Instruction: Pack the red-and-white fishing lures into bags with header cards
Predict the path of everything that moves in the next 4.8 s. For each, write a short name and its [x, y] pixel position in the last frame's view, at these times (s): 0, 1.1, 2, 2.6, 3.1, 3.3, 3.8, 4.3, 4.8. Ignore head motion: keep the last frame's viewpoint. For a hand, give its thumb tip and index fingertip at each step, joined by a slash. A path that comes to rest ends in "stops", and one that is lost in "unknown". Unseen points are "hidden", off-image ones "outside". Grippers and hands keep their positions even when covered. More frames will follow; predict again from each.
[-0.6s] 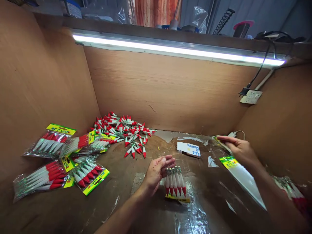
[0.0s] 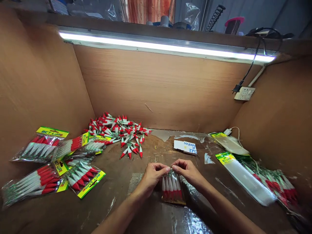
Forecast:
bag of lures with yellow header: [172, 188] [173, 189] [171, 191] [174, 205] [82, 180] [89, 173] stops
folded white card with blue lettering: [185, 148] [185, 148] [185, 148] [183, 148] [179, 145] [176, 145] [154, 173] [147, 175] [145, 173]
red-and-white fishing lure: hidden hidden hidden hidden hidden hidden hidden [154, 139] [157, 154]
left hand: [170, 168]/[170, 171] [168, 169]/[168, 171] [169, 185]/[173, 175] [180, 200]/[176, 179] [86, 168]/[85, 160] [120, 164]/[120, 152] [149, 196]/[152, 161] [144, 194]/[149, 162] [137, 186]/[142, 159]
right hand: [173, 166]/[173, 169] [174, 169]/[172, 170] [182, 177]/[173, 176] [190, 156]/[188, 142] [181, 150]/[180, 141] [176, 152]/[176, 140] [146, 148]/[150, 151] [150, 141]/[152, 146] [159, 155]/[155, 154]

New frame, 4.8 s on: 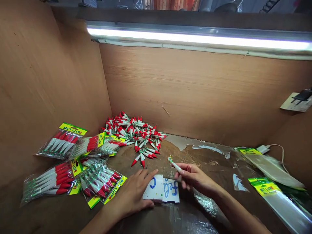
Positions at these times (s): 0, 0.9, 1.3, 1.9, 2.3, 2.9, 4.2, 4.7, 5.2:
folded white card with blue lettering: [161, 189] [159, 184] [163, 193] [159, 180] [155, 179] [157, 183] [158, 179] stops
red-and-white fishing lure: [177, 168] [172, 187] [169, 197] [165, 184] stops
red-and-white fishing lure: hidden [143, 160] [142, 157] [168, 159] [166, 168] [163, 181] [164, 182] [163, 183] [165, 181]
red-and-white fishing lure: [136, 159] [136, 159] [136, 159] [136, 159] [136, 159] hidden [165, 180] stops
red-and-white fishing lure: hidden hidden hidden hidden hidden hidden [150, 154] [149, 153] [171, 163]
left hand: [151, 205]/[158, 170] [156, 200]/[162, 170] [159, 211]/[159, 181] [154, 196]/[156, 169] [155, 193]/[157, 168] [154, 197]/[154, 175] [153, 193]/[155, 168] [152, 195]/[155, 168] [153, 191]/[155, 167]
right hand: [180, 171]/[173, 167] [169, 190]/[171, 192] [140, 163]/[144, 162] [173, 165]/[172, 166] [168, 177]/[167, 178] [135, 161]/[131, 161] [156, 159]/[155, 160] [152, 152]/[152, 157] [178, 166]/[175, 167]

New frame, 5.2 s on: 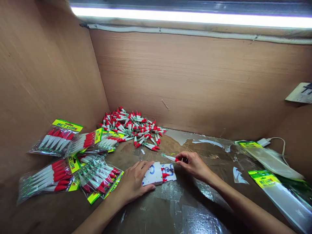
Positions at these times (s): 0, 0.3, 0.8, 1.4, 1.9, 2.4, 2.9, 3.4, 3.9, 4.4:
folded white card with blue lettering: [158, 174] [158, 174] [158, 174] [157, 173] [158, 174] [159, 176] [158, 176] [163, 178] [161, 178] [177, 183]
red-and-white fishing lure: [165, 180] [164, 180] [165, 180] [164, 180] [166, 182] [167, 183] [165, 183] [170, 185] [171, 185] [186, 190]
red-and-white fishing lure: [165, 176] [165, 176] [165, 176] [165, 176] [167, 178] [168, 179] [166, 179] [171, 181] [172, 181] [186, 186]
red-and-white fishing lure: [165, 174] [165, 174] [165, 174] [165, 174] [167, 176] [167, 177] [166, 177] [170, 177] [172, 177] [187, 184]
red-and-white fishing lure: [171, 158] [171, 158] [173, 158] [167, 165] [165, 167] [165, 173] [164, 173] [169, 173] [170, 173] [183, 177]
red-and-white fishing lure: hidden hidden hidden hidden hidden hidden [151, 145] [171, 167] [169, 169] [182, 172]
left hand: [153, 186]/[155, 162] [154, 187]/[155, 163] [154, 187]/[155, 163] [154, 187]/[155, 163] [155, 188]/[157, 162] [154, 189]/[158, 165] [153, 190]/[157, 164] [159, 192]/[159, 171] [159, 191]/[161, 170] [171, 192]/[176, 174]
right hand: [178, 161]/[175, 161] [177, 162]/[174, 163] [177, 162]/[175, 164] [175, 166]/[173, 167] [168, 166]/[167, 168] [163, 158]/[163, 159] [154, 146]/[155, 147] [175, 169]/[175, 169] [169, 169]/[168, 169] [192, 187]/[189, 188]

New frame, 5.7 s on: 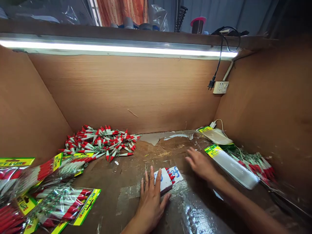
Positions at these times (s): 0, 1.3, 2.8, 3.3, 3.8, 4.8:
folded white card with blue lettering: [166, 179] [162, 185] [194, 178] [186, 165] [182, 173] [180, 183]
clear bag with yellow header: [231, 166] [156, 174] [144, 179] [150, 173] [149, 191] [151, 195]
left hand: [165, 193]/[161, 171] [150, 172]/[150, 171] [136, 168]/[137, 169] [142, 172]/[146, 167] [146, 180]/[147, 169] [153, 184]/[151, 191]
right hand: [188, 161]/[188, 153] [167, 166]/[166, 163] [198, 186]/[196, 165] [194, 175]/[189, 152] [193, 182]/[183, 160] [193, 193]/[180, 165]

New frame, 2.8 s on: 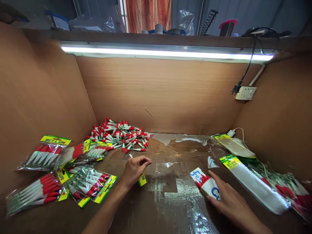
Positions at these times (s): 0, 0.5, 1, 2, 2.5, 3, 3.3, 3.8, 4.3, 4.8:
folded white card with blue lettering: [207, 185] [200, 168] [195, 176] [193, 185] [192, 189] [189, 193] [190, 192] [189, 193] [188, 188] [189, 192]
clear bag with yellow header: [154, 174] [162, 169] [160, 184] [161, 190] [162, 192] [157, 186] [159, 187] [162, 192] [164, 189] [166, 186]
left hand: [150, 162]/[151, 164] [155, 167]/[159, 163] [158, 175]/[160, 166] [165, 181]/[162, 187] [165, 182]/[162, 187] [181, 206]/[175, 188] [176, 193]/[176, 197] [183, 199]/[183, 201] [180, 203]/[186, 200] [183, 204]/[187, 203]
right hand: [210, 194]/[209, 172] [207, 181]/[204, 156] [206, 188]/[197, 163] [205, 199]/[194, 168] [207, 201]/[191, 170] [196, 208]/[185, 173] [196, 208]/[187, 173] [193, 208]/[181, 178] [194, 210]/[182, 186] [193, 213]/[186, 181]

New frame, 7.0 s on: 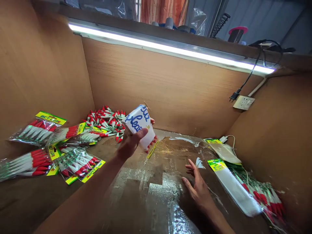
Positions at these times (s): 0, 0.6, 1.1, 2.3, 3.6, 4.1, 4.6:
folded white card with blue lettering: [140, 124] [150, 160] [152, 156] [183, 143] stops
clear bag with yellow header: [147, 138] [151, 179] [152, 179] [159, 173] [158, 183] [158, 183] [161, 183]
left hand: [153, 136]/[157, 128] [150, 157]/[160, 146] [146, 154]/[160, 151] [162, 165]/[161, 165] [167, 175]/[163, 175] [168, 177]/[164, 177] [165, 170]/[161, 171]
right hand: [186, 177]/[190, 161] [181, 161]/[179, 148] [156, 147]/[154, 139] [163, 166]/[164, 169] [173, 163]/[173, 167] [171, 167]/[170, 169] [172, 165]/[169, 163]

